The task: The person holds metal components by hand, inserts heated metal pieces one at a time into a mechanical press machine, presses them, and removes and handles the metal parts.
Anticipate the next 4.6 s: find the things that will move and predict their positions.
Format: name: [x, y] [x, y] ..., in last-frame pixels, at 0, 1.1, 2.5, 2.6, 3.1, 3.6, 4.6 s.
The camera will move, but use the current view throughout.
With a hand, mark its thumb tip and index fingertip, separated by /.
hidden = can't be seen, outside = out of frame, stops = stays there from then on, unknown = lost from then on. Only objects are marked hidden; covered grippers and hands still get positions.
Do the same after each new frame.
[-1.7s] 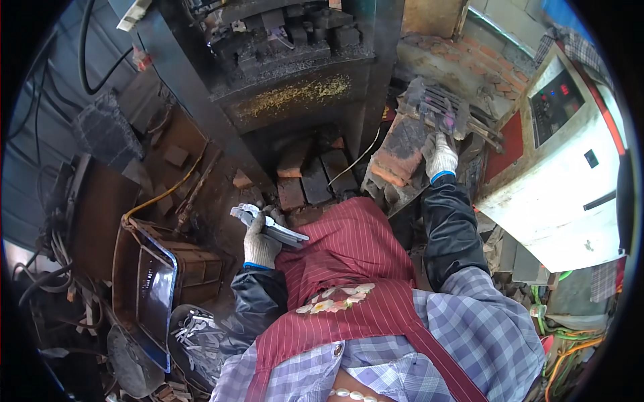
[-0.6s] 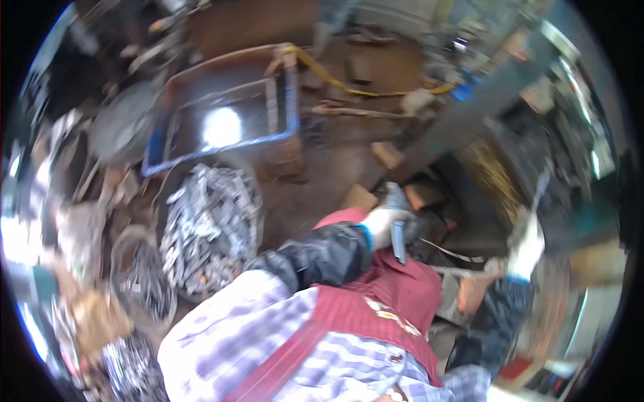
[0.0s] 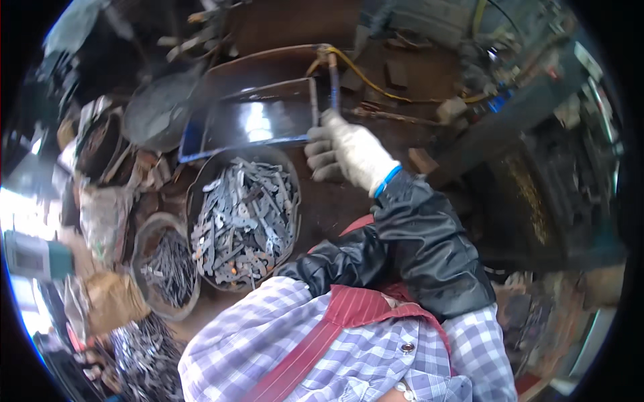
bundle of flat metal plier blanks: hidden [429, 228] [436, 221] [437, 218] [428, 221] stops
flat metal plier blank: hidden [527, 334] [576, 191] stops
flat metal plier blank: hidden hidden hidden [452, 246] [510, 284] [520, 337] [537, 328]
right hand: [331, 113]/[313, 139] [515, 345]/[510, 341] [502, 233]/[495, 226] [454, 254]/[453, 251] [491, 312]/[481, 309] [511, 343]/[508, 340] [521, 314]/[518, 307]

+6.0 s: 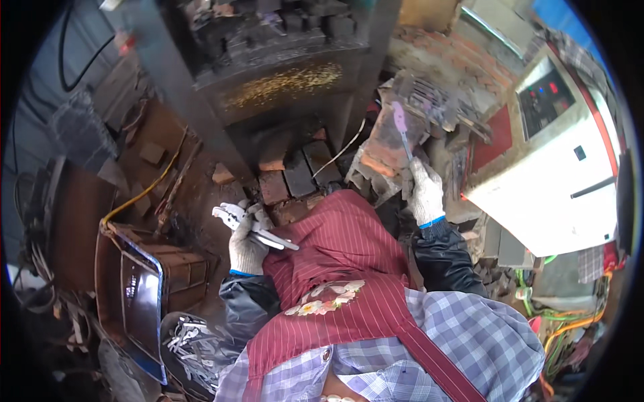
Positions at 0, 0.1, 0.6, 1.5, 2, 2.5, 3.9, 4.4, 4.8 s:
bundle of flat metal plier blanks: [252, 227] [254, 228] [275, 128] [192, 211] [159, 314] [211, 365] [267, 234] [277, 224] [263, 229]
flat metal plier blank: [274, 22] [274, 22] [274, 22] [184, 184] hidden hidden hidden hidden hidden
flat metal plier blank: [402, 129] [413, 132] [433, 134] [376, 119] hidden hidden [296, 21] [264, 23] [267, 26]
left hand: [247, 217]/[244, 202] [249, 216]/[247, 198] [265, 99]/[273, 100] [201, 195]/[203, 195] [146, 303]/[154, 300] [187, 364]/[189, 359] [261, 226]/[256, 214] [271, 217]/[270, 204] [253, 224]/[254, 209]
right hand: [416, 158]/[408, 162] [425, 167]/[416, 170] [443, 172]/[429, 173] [402, 158]/[396, 154] [224, 238]/[217, 233] [186, 366]/[186, 366] [323, 44]/[310, 55] [284, 28]/[275, 42] [293, 46]/[277, 70]

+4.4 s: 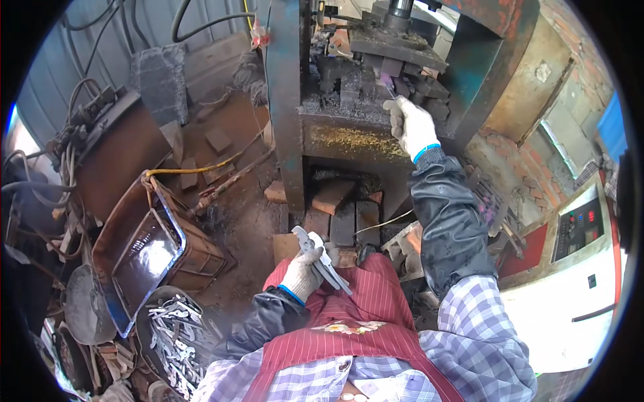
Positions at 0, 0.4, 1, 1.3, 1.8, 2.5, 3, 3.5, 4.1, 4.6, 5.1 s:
bundle of flat metal plier blanks: [320, 258] [308, 256] [306, 265] [327, 293] [338, 286] [379, 107] [260, 201] [182, 253] [309, 224] [358, 239] [337, 270]
flat metal plier blank: [389, 86] [392, 91] [392, 91] [392, 91] [392, 91] [391, 87] [279, 153] [174, 226] hidden hidden hidden
flat metal plier blank: hidden [481, 204] [479, 215] [478, 217] [476, 223] [477, 224] [418, 108] [388, 88] hidden hidden [404, 92]
flat metal plier blank: hidden hidden hidden hidden hidden hidden hidden hidden [328, 237] [388, 253] [450, 245]
left hand: [318, 250]/[321, 238] [302, 248]/[307, 236] [307, 253]/[316, 243] [333, 293]/[342, 282] [346, 282]/[357, 275] [395, 93]/[394, 97] [273, 187]/[275, 182] [176, 243]/[180, 234] [321, 228]/[320, 215] [368, 257]/[374, 238] [344, 278]/[350, 265]
right hand: [402, 98]/[389, 105] [406, 119]/[382, 131] [469, 233]/[462, 235] [470, 227]/[467, 225] [472, 242]/[463, 240] [481, 258]/[469, 255] [436, 134]/[421, 135] [405, 98]/[389, 106] [345, 261]/[341, 256] [404, 275]/[387, 273] [442, 277]/[436, 271]

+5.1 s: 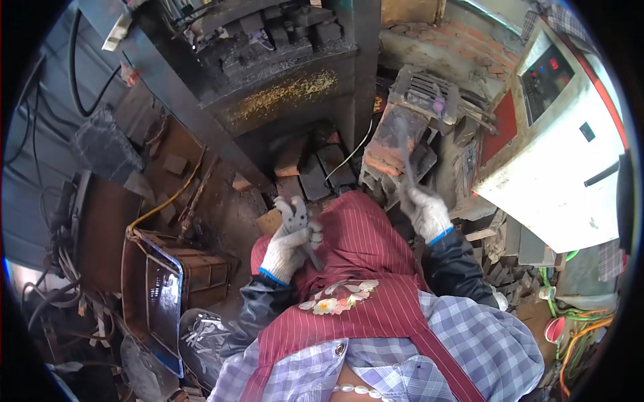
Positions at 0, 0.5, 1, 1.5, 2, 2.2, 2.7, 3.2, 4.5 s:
bundle of flat metal plier blanks: [298, 227] [294, 246] [302, 199] [303, 205] [276, 80] [277, 77] [183, 262] [206, 237] [294, 221]
flat metal plier blank: [439, 109] [439, 109] [439, 109] [439, 110] [441, 125] [397, 87] [259, 41] [251, 42] hidden
flat metal plier blank: [263, 41] [263, 41] [263, 41] [263, 41] [251, 41] [251, 48] [151, 239] hidden hidden
flat metal plier blank: [404, 151] [412, 110] [416, 106] [416, 106] hidden hidden hidden hidden hidden
left hand: [307, 232]/[310, 217] [295, 248]/[300, 229] [302, 201]/[304, 181] [297, 180]/[314, 171] [262, 49]/[271, 53] [269, 50]/[276, 52] [172, 248]/[176, 248] [194, 240]/[193, 221] [297, 216]/[297, 205]
right hand: [413, 187]/[406, 183] [415, 127]/[409, 125] [396, 150]/[390, 150] [443, 128]/[433, 131] [464, 159]/[452, 157] [434, 119]/[418, 124] [292, 47]/[283, 55] [271, 97]/[268, 112] [374, 243]/[366, 239]

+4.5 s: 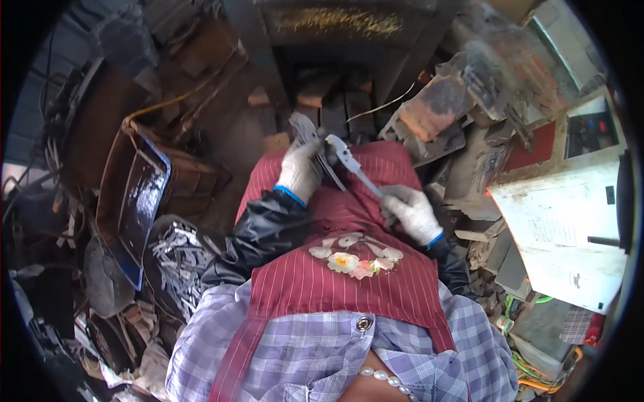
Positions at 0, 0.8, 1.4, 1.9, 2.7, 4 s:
bundle of flat metal plier blanks: [314, 146] [368, 183] [367, 194] [352, 181] [330, 163] hidden
flat metal plier blank: [352, 165] [406, 136] [390, 132] [422, 139] [409, 119] hidden
left hand: [319, 142]/[322, 131] [357, 198]/[358, 195] [351, 207]/[356, 202] [354, 220]/[356, 215] [333, 179]/[333, 174] [361, 218]/[359, 218]
right hand: [390, 197]/[381, 190] [431, 183]/[420, 170] [423, 182]/[419, 181] [436, 205]/[439, 208] [435, 180]/[420, 174] [477, 148]/[471, 144]

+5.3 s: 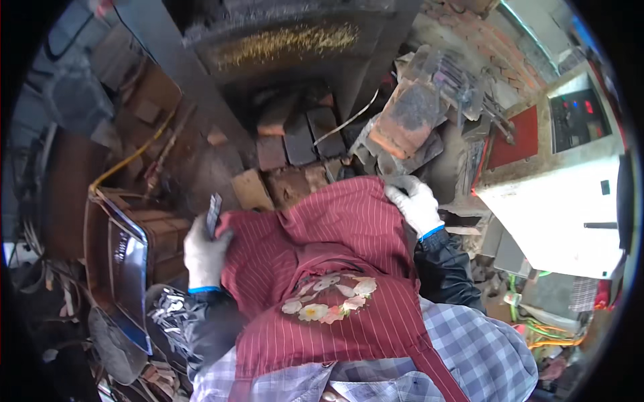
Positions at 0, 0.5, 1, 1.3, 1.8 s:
bundle of flat metal plier blanks: [213, 214] [185, 214] [203, 190] [287, 143] [289, 157]
flat metal plier blank: hidden hidden hidden [305, 149] [379, 158]
left hand: [229, 230]/[215, 213] [186, 225]/[183, 216] [205, 188]/[210, 175] [296, 151]/[298, 130] [297, 150]/[300, 151]
right hand: [389, 190]/[392, 182] [396, 148]/[399, 144] [355, 166]/[351, 155] [343, 203]/[334, 198] [411, 200]/[400, 203]

